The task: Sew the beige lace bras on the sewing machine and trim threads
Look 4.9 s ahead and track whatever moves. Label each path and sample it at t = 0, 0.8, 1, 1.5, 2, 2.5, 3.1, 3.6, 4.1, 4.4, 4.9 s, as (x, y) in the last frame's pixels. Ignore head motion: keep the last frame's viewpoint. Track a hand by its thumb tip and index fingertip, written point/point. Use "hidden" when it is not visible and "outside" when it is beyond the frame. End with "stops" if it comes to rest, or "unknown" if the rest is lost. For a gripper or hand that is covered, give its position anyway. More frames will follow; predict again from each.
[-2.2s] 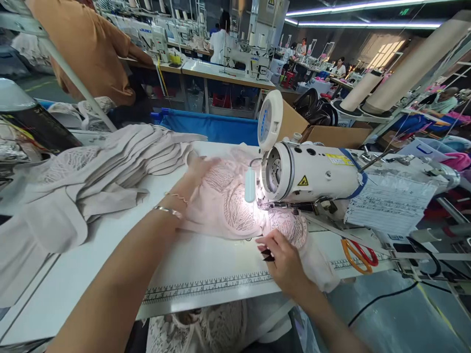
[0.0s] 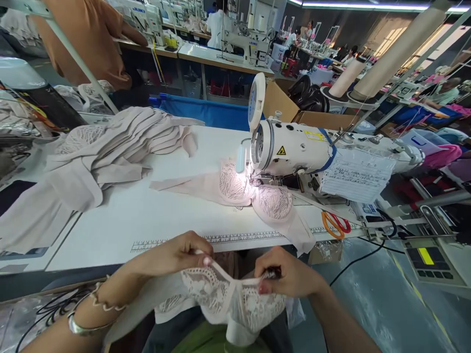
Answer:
beige lace bra: (228, 299) (220, 314) (216, 314) (262, 281) (248, 290) (240, 275) (234, 280) (252, 279) (256, 276) (257, 275) (258, 280)
small thread snips: (271, 274) (270, 257) (263, 281) (277, 281) (290, 285) (298, 263) (303, 260) (285, 262) (289, 256) (289, 256) (291, 252)
left hand: (216, 261)/(195, 276) (219, 252)/(203, 264) (234, 240)/(222, 252) (254, 277)/(256, 270) (233, 262)/(228, 271) (218, 254)/(219, 257) (226, 265)/(223, 260) (257, 266)/(249, 279) (253, 264)/(242, 278) (254, 266)/(238, 275) (264, 261)/(259, 270)
right hand: (256, 292)/(261, 288) (269, 266)/(263, 269) (256, 305)/(257, 298) (257, 277)/(256, 287) (270, 287)/(279, 295) (280, 256)/(288, 265) (281, 263)/(288, 269) (261, 273)/(268, 261) (272, 254)/(278, 261) (269, 253)/(280, 257) (271, 248)/(270, 255)

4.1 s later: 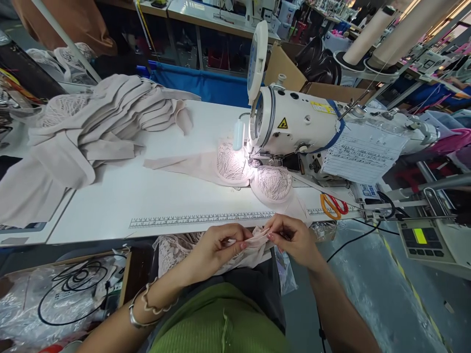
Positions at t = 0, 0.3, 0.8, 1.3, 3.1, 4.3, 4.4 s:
beige lace bra: (249, 251) (250, 250) (251, 255) (249, 257) (213, 252) (199, 242) (199, 242)
small thread snips: (284, 234) (284, 234) (287, 231) (272, 236) hidden (266, 175) (265, 177)
left hand: (248, 241)/(237, 253) (249, 244)/(233, 251) (259, 239)/(254, 247) (260, 242)/(254, 250) (197, 251)/(210, 248) (240, 179)/(248, 175) (241, 179)/(249, 174)
right hand: (267, 232)/(273, 239) (264, 231)/(276, 235) (267, 227)/(266, 233) (255, 237)/(256, 234) unknown

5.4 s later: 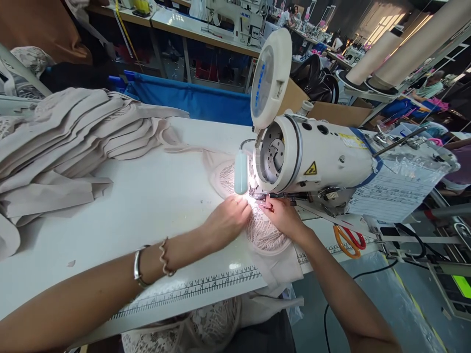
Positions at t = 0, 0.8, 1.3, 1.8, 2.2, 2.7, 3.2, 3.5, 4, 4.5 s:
beige lace bra: (250, 206) (245, 207) (243, 206) (238, 205) (233, 197) (228, 198) (228, 190) (226, 189) (225, 188) (222, 180)
small thread snips: (268, 208) (264, 215) (266, 215) (269, 223) (266, 222) (267, 224) (267, 226) (267, 226) (270, 228) (268, 222)
left hand: (244, 212)/(243, 215) (238, 207)/(248, 204) (253, 220)/(254, 222) (249, 211)/(250, 213) (242, 202)/(240, 210) (244, 209)/(248, 216) (237, 206)/(239, 215) (245, 212)/(244, 208) (240, 211)/(256, 214) (237, 200)/(250, 205)
right hand: (264, 207)/(264, 211) (271, 211)/(253, 201) (271, 212)/(253, 204) (268, 211)/(257, 215) (270, 211)/(253, 209) (266, 211)/(252, 211) (269, 212)/(254, 215) (268, 212)/(253, 215) (262, 212)/(257, 218) (272, 211)/(253, 208)

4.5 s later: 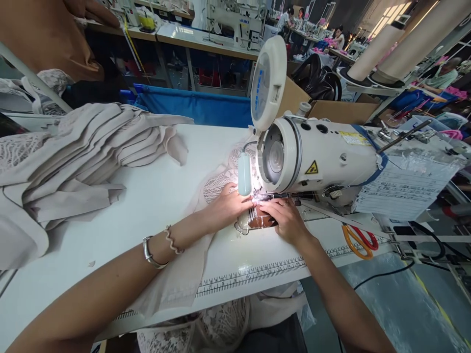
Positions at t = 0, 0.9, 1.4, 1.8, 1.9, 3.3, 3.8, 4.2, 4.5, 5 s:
beige lace bra: (227, 182) (222, 170) stops
beige lace bra: hidden (17, 171) outside (205, 298) (222, 292) (223, 286) (235, 282) (229, 263) (242, 261) (264, 241)
small thread snips: (274, 223) (279, 244) (284, 252) (262, 330) (256, 309) (249, 266) (254, 264) (238, 272) (260, 263) (268, 211)
left hand: (242, 201)/(255, 206) (131, 164)/(104, 143) outside unknown
right hand: (278, 212)/(258, 209) (286, 235)/(264, 235) (286, 243)/(265, 240) (237, 349)/outside (241, 309)/(239, 343) (229, 271)/(248, 281) (238, 266)/(253, 280) (238, 275)/(238, 268) (270, 265)/(255, 262) (271, 213)/(266, 210)

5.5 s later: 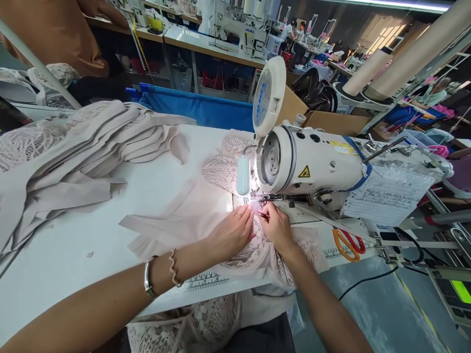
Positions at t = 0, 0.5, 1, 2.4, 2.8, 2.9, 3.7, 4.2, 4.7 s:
beige lace bra: (258, 247) (259, 248) (259, 246) (256, 239) (254, 244) (255, 246) (254, 231) (255, 226) (258, 222)
small thread snips: (263, 216) (257, 220) (256, 219) (256, 215) (269, 231) (270, 243) (263, 222) (264, 220) (267, 218)
right hand: (261, 211)/(262, 217) (260, 211)/(254, 203) (262, 215)/(252, 204) (262, 210)/(253, 208) (267, 226)/(265, 227) (266, 233)/(269, 241) (270, 221)/(255, 204) (272, 216)/(254, 207) (273, 212)/(259, 206)

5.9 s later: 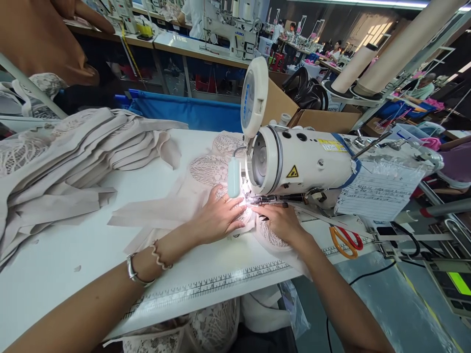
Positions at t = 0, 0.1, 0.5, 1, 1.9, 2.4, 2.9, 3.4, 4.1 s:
beige lace bra: (211, 170) (211, 170) (186, 162) (163, 155) (142, 156) outside outside hidden hidden
small thread snips: (263, 218) (263, 217) (280, 213) (235, 265) (202, 194) (215, 289) outside (283, 348) (295, 303)
right hand: (271, 215)/(252, 209) (270, 214)/(252, 208) (273, 210)/(269, 207) (220, 259)/(214, 273) (204, 174)/(201, 195) (193, 307)/(200, 296) outside outside (282, 317)/(294, 314)

